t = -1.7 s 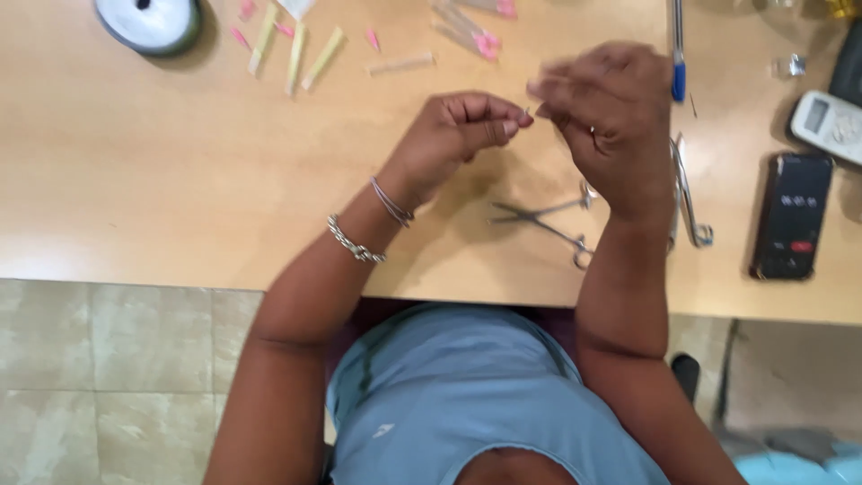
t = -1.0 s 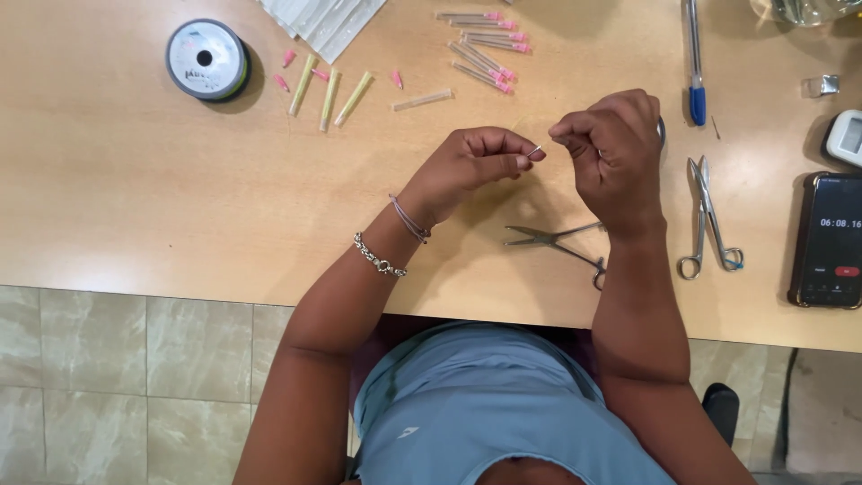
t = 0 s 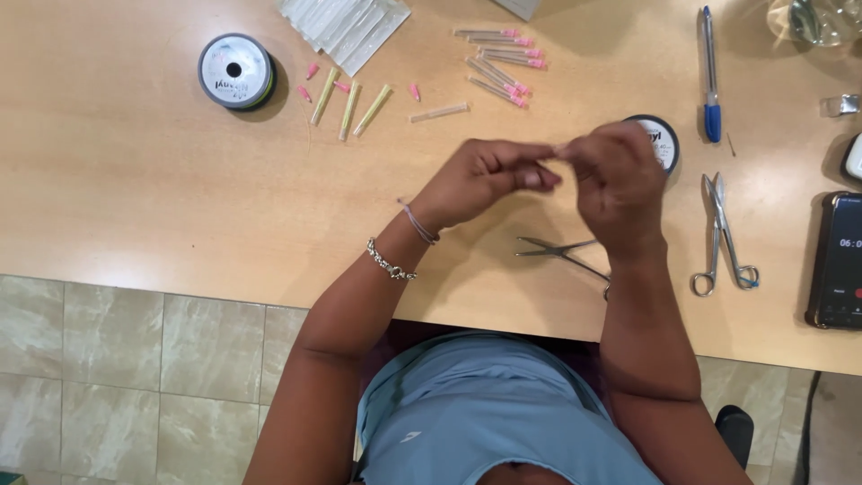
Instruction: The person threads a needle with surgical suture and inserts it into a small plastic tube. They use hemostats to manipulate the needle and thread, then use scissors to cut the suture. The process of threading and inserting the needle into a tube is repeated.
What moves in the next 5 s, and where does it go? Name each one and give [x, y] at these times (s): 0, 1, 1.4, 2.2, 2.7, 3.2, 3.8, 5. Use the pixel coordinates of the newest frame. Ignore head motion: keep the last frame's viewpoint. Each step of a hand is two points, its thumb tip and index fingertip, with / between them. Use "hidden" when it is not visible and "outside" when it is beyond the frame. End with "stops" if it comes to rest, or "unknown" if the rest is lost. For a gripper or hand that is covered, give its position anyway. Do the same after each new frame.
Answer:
yellow suture thread with needle: [559, 156] [550, 168] [529, 166] [535, 158] [537, 180] [529, 185] [546, 154] [520, 158]
left hand: [540, 178]/[555, 147] [532, 178]/[551, 160] [519, 152]/[530, 121] [527, 164]/[538, 149] [533, 200]/[532, 166] [529, 193]/[535, 160] [535, 161]/[535, 150] [521, 164]/[522, 161]
right hand: [571, 145]/[563, 151] [561, 162]/[551, 168] [543, 168]/[535, 170] [545, 157]/[546, 157] [545, 197]/[551, 117] [533, 179]/[536, 177] [559, 148]/[561, 152] [523, 161]/[523, 157]

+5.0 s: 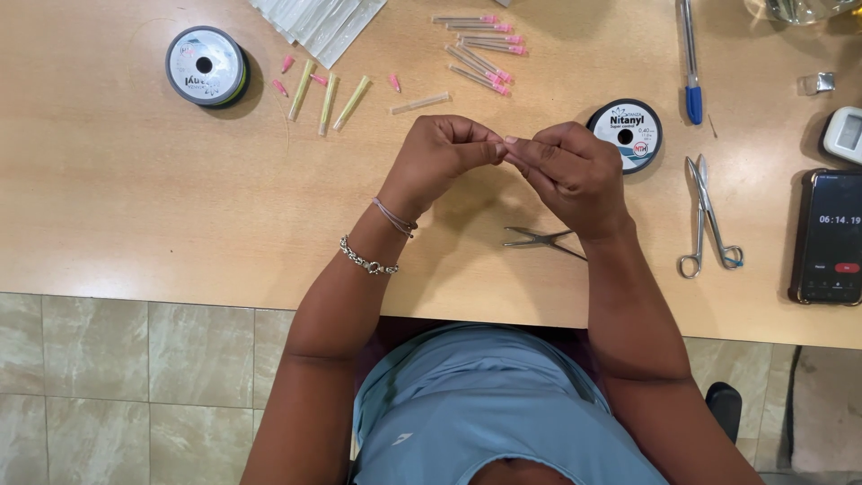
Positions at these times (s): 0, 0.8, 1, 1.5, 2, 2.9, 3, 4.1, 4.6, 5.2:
clear plastic tube: [419, 102] [430, 107] [462, 108] [495, 133] [503, 133] [489, 148] [489, 148] [495, 140] stops
yellow suture thread with needle: [505, 144] [522, 137] [527, 135] [526, 136] [527, 136] [518, 153] [517, 154] [521, 144] [524, 146] [530, 144]
left hand: [506, 149]/[507, 147] [414, 104]/[419, 112] [457, 105]/[456, 109] [480, 128]/[513, 125] [499, 130]/[497, 147] [512, 166]/[511, 153] [510, 168]/[509, 156] [513, 147]/[516, 130] [515, 149]/[516, 132] [511, 144]/[529, 131]
right hand: [509, 147]/[508, 143] [528, 135]/[534, 133] [533, 133]/[539, 131] [536, 133]/[541, 131] [538, 129]/[539, 131] [524, 148]/[527, 151] [525, 149]/[525, 152] [535, 138]/[535, 141] [525, 150]/[531, 141] [516, 194]/[566, 84]

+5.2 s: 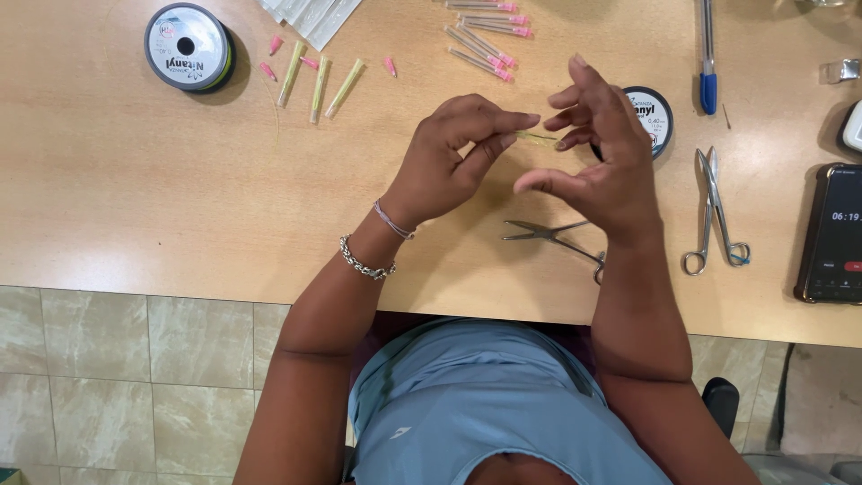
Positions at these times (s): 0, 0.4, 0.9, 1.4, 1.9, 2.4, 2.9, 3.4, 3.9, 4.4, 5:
clear plastic tube: [498, 133] [510, 137] [508, 154] [509, 153] [510, 151] [511, 147] [514, 151] [519, 146] [517, 137] [521, 134] [517, 122]
yellow suture thread with needle: [533, 136] [531, 137] [528, 160] [525, 156] [524, 153] [525, 150] [528, 154] [527, 143] [525, 135] [529, 130] [524, 117]
left hand: [513, 136]/[533, 122] [528, 159]/[533, 127] [523, 164]/[522, 158] [521, 158]/[522, 150] [517, 154]/[518, 147] [523, 154]/[524, 145] [525, 157]/[527, 148] [515, 144]/[534, 132] [513, 138]/[531, 122] [513, 135]/[531, 120] [512, 125]/[528, 125]
right hand: [517, 188]/[573, 71] [537, 136]/[544, 126] [511, 171]/[516, 145] [521, 157]/[528, 147] [525, 150]/[532, 142] [521, 149]/[528, 139] [522, 153]/[528, 145] [531, 137]/[541, 127] [532, 132]/[542, 123] [534, 127]/[542, 118] [535, 123]/[537, 115]

